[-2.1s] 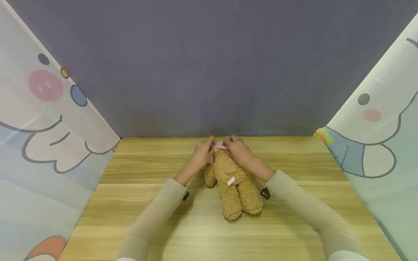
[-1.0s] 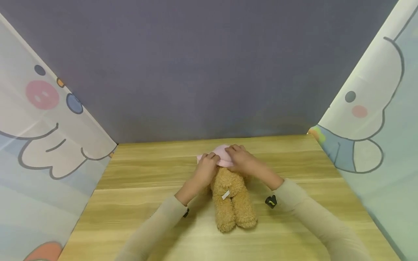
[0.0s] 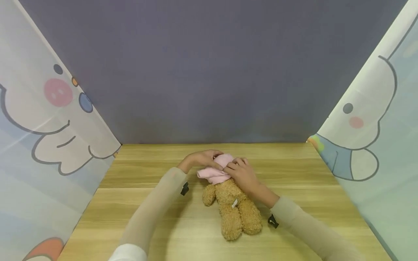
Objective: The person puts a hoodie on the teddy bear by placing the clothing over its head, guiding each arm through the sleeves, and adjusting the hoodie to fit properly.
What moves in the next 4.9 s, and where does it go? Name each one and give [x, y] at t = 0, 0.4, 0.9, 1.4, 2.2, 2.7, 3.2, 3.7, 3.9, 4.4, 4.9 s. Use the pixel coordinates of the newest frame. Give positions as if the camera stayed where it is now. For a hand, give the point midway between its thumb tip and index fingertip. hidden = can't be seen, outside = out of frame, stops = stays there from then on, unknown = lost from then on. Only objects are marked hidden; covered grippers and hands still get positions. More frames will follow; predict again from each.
brown teddy bear: [229, 191] [232, 194] [231, 192] [229, 187] [228, 189] [226, 187] [229, 183] [225, 184] stops
small pink hoodie: [219, 170] [223, 174] [223, 171] [222, 166] [220, 165] [220, 165] [227, 161] [223, 164] [224, 161] [222, 162] [219, 163]
left hand: [224, 163] [226, 167] [226, 166] [219, 160] [217, 171] [218, 167] [223, 162] [220, 166] [221, 161] [219, 165] [217, 164]
right hand: [226, 173] [231, 168] [229, 170] [228, 165] [223, 171] [221, 166] [227, 163] [225, 166] [225, 161] [220, 163] [221, 164]

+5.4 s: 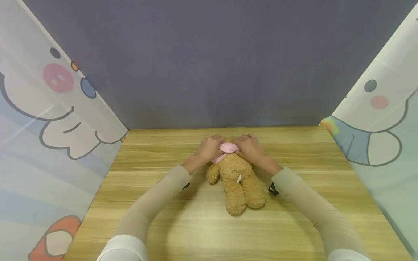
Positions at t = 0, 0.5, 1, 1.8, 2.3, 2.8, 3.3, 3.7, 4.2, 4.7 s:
brown teddy bear: [233, 166] [230, 167] [222, 159] [223, 154] [221, 157] [223, 162] [220, 156] [219, 156] [219, 152] hidden
small pink hoodie: [227, 149] [220, 149] [223, 142] [226, 137] [223, 136] [222, 149] [221, 142] [220, 145] [218, 142] hidden
left hand: [224, 149] [213, 151] [213, 142] [221, 139] [220, 143] [214, 161] [213, 154] [210, 158] [211, 157] unknown
right hand: [234, 149] [228, 146] [231, 145] [231, 135] [221, 142] [229, 164] [229, 156] [229, 159] [227, 155] unknown

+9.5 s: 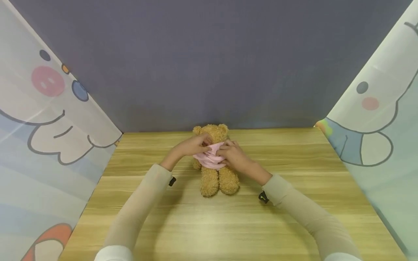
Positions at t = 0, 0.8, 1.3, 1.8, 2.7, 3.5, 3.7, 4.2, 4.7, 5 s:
small pink hoodie: [212, 156] [213, 150] [216, 147] [214, 142] [215, 141] [217, 138] stops
left hand: [211, 149] [207, 138] [205, 156] [200, 152] [204, 149] [212, 144] [208, 143] [212, 145] stops
right hand: [217, 164] [219, 158] [226, 159] [230, 152] [224, 153] [221, 149] [222, 149] [226, 152] stops

